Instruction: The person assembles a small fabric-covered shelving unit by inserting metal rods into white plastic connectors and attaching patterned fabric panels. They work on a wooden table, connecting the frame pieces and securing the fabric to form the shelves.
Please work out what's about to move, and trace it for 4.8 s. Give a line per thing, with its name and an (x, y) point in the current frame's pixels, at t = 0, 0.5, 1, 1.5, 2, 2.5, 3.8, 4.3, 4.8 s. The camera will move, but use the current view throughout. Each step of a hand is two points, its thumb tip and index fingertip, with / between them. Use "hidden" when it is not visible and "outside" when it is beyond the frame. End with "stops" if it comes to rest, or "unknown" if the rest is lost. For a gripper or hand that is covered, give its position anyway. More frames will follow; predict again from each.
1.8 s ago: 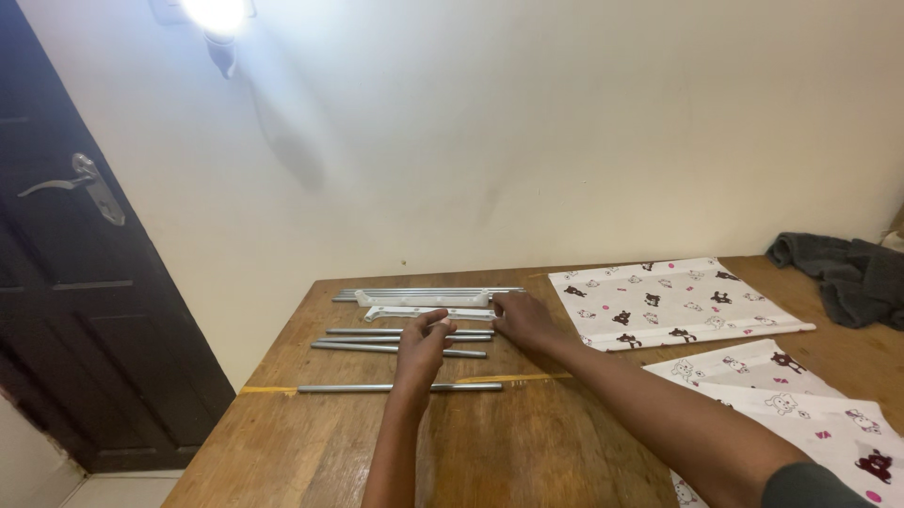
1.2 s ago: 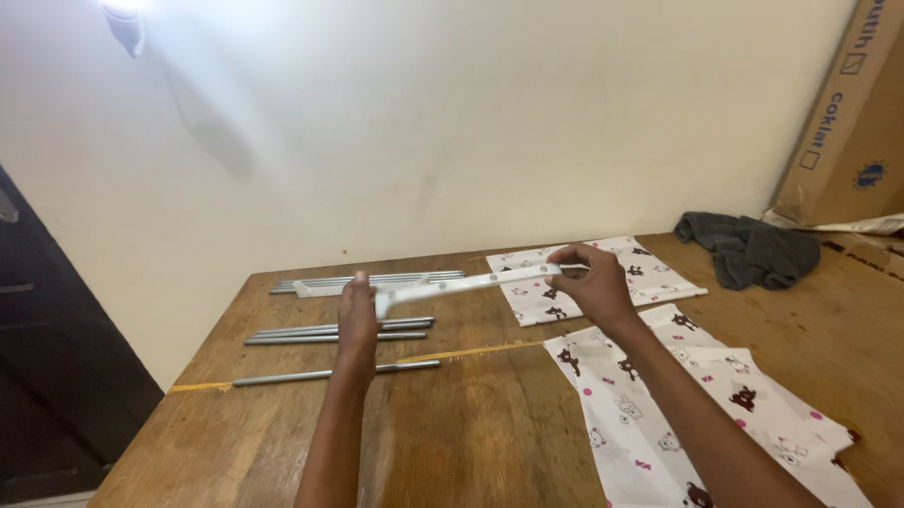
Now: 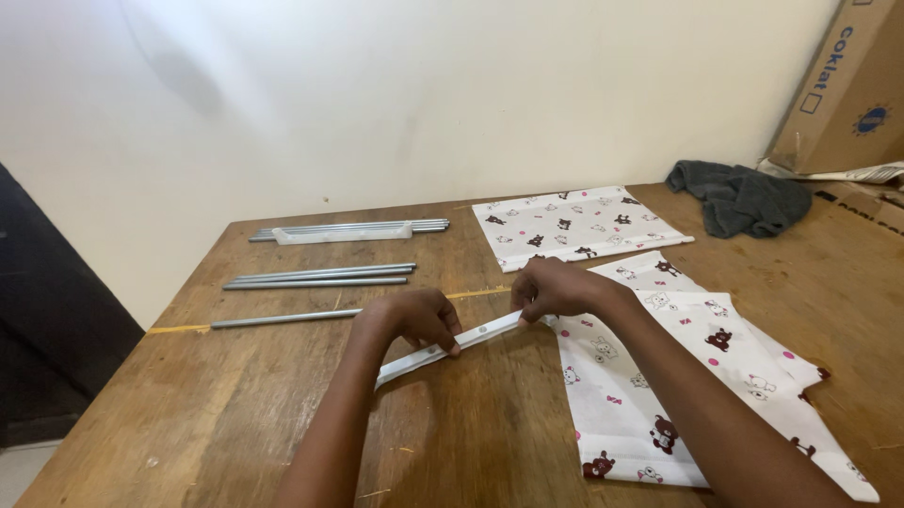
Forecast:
white plastic connector bar: (466, 340) (448, 339) (448, 339) (448, 339) (448, 339) (448, 339) (415, 334) (429, 325) (482, 293)
long metal rod: hidden hidden (351, 218) (361, 218) (388, 129) (480, 132) (509, 142) (504, 132) (557, 122)
left hand: (453, 353)/(451, 341) (395, 264)/(389, 261) (356, 232)/(356, 235) (370, 237)/(372, 240) (419, 211)/(417, 209) (490, 234)/(490, 234) (490, 309)/(488, 295) (483, 307)/(483, 295) (473, 302)/(472, 291)
right hand: (525, 326)/(522, 313) (461, 230)/(461, 226) (438, 212)/(435, 214) (452, 214)/(449, 214) (500, 245)/(497, 242) (502, 259)/(503, 266) (496, 268)/(507, 275) (500, 268)/(509, 273) (534, 242)/(540, 247)

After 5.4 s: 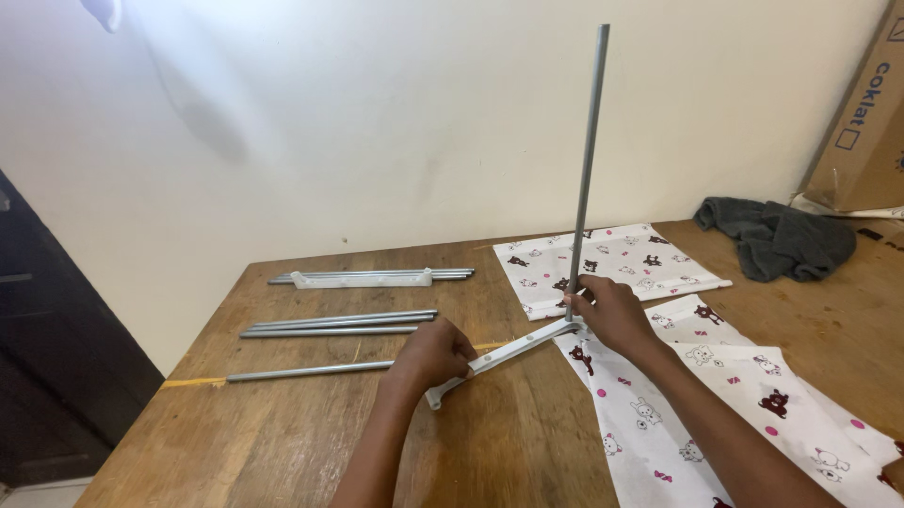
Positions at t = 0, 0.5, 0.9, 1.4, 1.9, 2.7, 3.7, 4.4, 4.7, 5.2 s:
long metal rod: hidden hidden hidden (367, 268) (371, 265) (538, 163) (554, 181) (543, 181) (542, 182) (539, 187)
left hand: (467, 374)/(473, 358) (461, 381)/(459, 365) (466, 381)/(455, 367) (464, 378)/(455, 363) (464, 381)/(454, 365) (462, 380)/(472, 355) stops
right hand: (568, 298)/(572, 301) (567, 298)/(571, 296) (544, 290)/(551, 299) (450, 255)/(442, 256) (448, 275)/(451, 262) (518, 282)/(522, 272) (529, 290)/(536, 280) (526, 296)/(530, 287) stops

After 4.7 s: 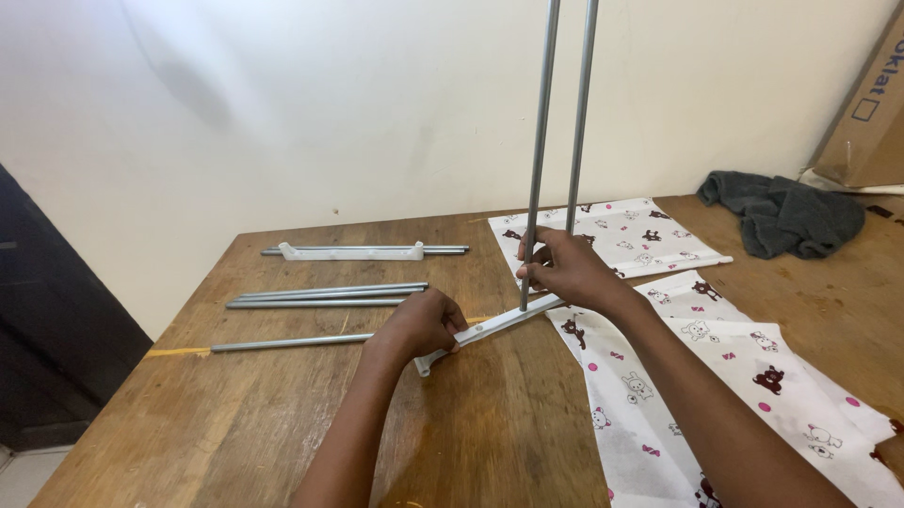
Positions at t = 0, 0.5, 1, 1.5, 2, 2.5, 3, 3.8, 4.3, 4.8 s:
long metal rod: hidden hidden hidden hidden (342, 243) (355, 242) (354, 242) (480, 141) (497, 160) (484, 163)
right hand: (520, 269)/(523, 259) (519, 271)/(522, 263) (520, 277)/(525, 268) (524, 276)/(540, 270) (428, 240)/(433, 246) (431, 234)/(428, 232) (434, 232)/(436, 229) (471, 283)/(488, 270) (481, 281)/(499, 281) (464, 279)/(480, 292)

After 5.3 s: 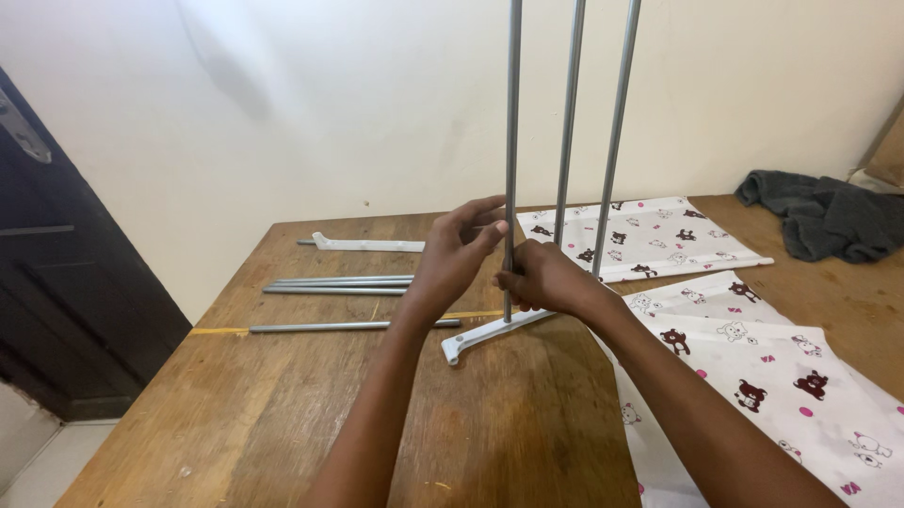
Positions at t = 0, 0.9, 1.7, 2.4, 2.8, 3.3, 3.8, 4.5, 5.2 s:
white plastic connector bar: (520, 319) (524, 321) (501, 268) (497, 275) (499, 276) (507, 290) stops
long metal rod: (613, 148) (618, 145) (619, 167) (616, 196) (609, 237) (620, 236) stops
long metal rod: (566, 150) (572, 146) (636, 179) (632, 216) (623, 258) (633, 259) stops
long metal rod: (511, 155) (513, 151) (658, 190) (653, 242) (636, 288) (647, 291) stops
long metal rod: (395, 244) (395, 244) (395, 244) (395, 244) (395, 244) (394, 244) (409, 219) (539, 207) (736, 288)
left hand: (502, 231)/(501, 211) (502, 239)/(502, 229) (510, 282)/(495, 281) (505, 306)/(493, 311) (506, 300)/(494, 300) (421, 246)/(414, 244) (424, 246)/(421, 242) (429, 206)/(450, 203) (585, 260)/(592, 265)
right hand: (496, 279)/(518, 292) (499, 280)/(518, 292) (549, 238)/(540, 251) (556, 260)/(561, 302) (526, 244)/(530, 250) (464, 237)/(462, 233) (479, 209)/(476, 210) (699, 226)/(700, 220) (637, 282)/(621, 265)

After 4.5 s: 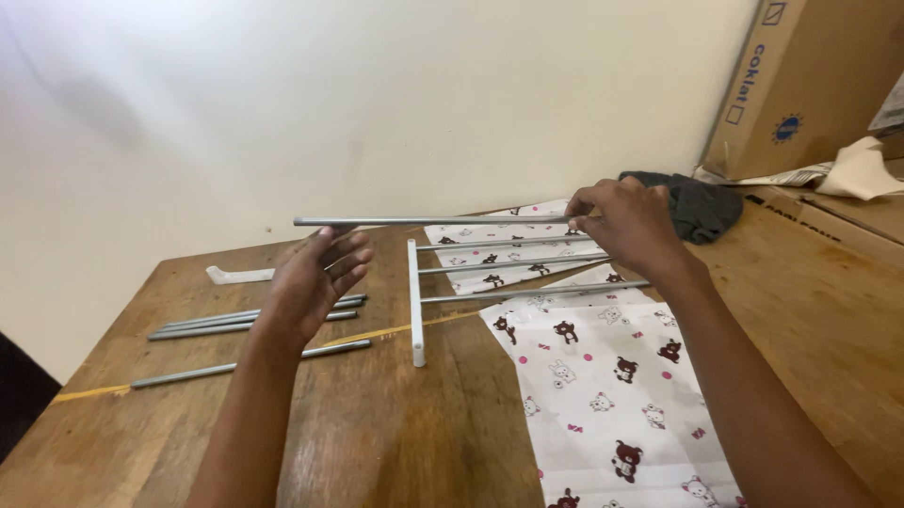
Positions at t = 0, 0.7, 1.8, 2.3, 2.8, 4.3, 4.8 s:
white plastic connector bar: (415, 298) (415, 298) (426, 298) (426, 296) (426, 297) (354, 332) (356, 323)
long metal rod: (520, 241) (520, 241) (524, 240) (523, 242) (514, 240) (452, 257) (457, 250)
long metal rod: (530, 262) (530, 262) (537, 259) (535, 259) (527, 259) (464, 280) (471, 273)
long metal rod: (540, 291) (540, 291) (552, 288) (554, 278) (547, 279) (479, 309) (488, 302)
long metal rod: (441, 220) (638, 279) (580, 294) (583, 300) (584, 296) (504, 343) (507, 336)
left hand: (325, 230)/(348, 225) (479, 268)/(487, 271) (427, 330)/(423, 343) (426, 314)/(426, 326) (431, 319)/(429, 329) (358, 332)/(348, 344) (401, 307)/(396, 288)
right hand: (573, 226)/(574, 221) (527, 283)/(513, 268) (474, 333)/(465, 323) (472, 323)/(473, 318) (468, 325)/(468, 322) (510, 329)/(508, 326) (550, 244)/(551, 240)

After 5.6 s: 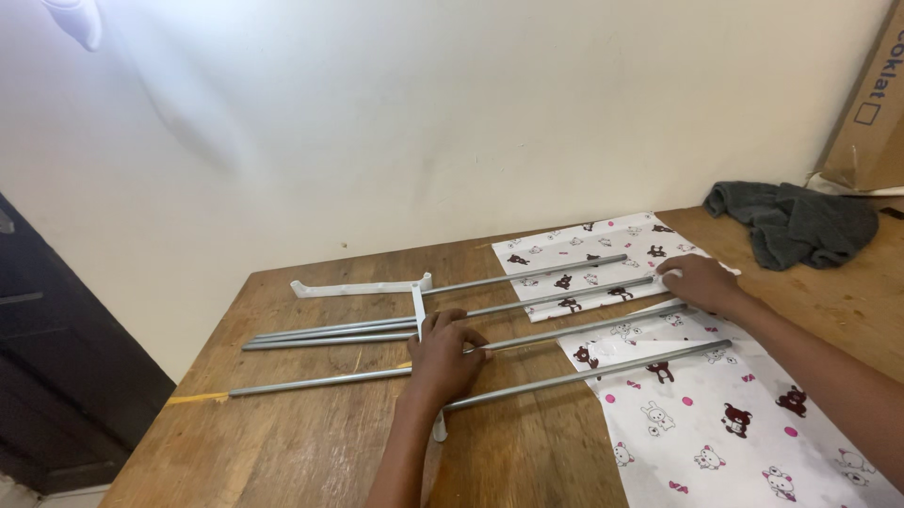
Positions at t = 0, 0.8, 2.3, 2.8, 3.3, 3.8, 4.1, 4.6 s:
white plastic connector bar: (425, 350) (402, 332) (387, 354) (375, 358) (382, 356) (376, 341) stops
long metal rod: (527, 274) (517, 278) (507, 289) (509, 287) (517, 287) (508, 283) stops
long metal rod: (542, 299) (532, 299) (512, 317) (507, 331) (513, 336) (502, 332) stops
long metal rod: (561, 333) (546, 325) (501, 358) (502, 384) (506, 394) (498, 390) stops
long metal rod: (589, 374) (561, 372) (508, 409) (514, 443) (573, 462) (571, 456) (558, 459) (558, 461)
bear-patterned white fabric panel: (605, 262) (698, 272) (804, 349) (824, 348) stops
left hand: (489, 354)/(482, 348) (462, 348)/(458, 338) (579, 294)/(576, 273) (590, 279)/(585, 277) (612, 275)/(603, 273) (611, 279)/(602, 274) stops
right hand: (667, 280)/(661, 276) (819, 269)/(811, 256) (653, 301)/(630, 290) (667, 278)/(671, 271) (675, 265)/(675, 261) (664, 283)/(671, 276) (664, 280)/(664, 275) (661, 278)/(661, 275)

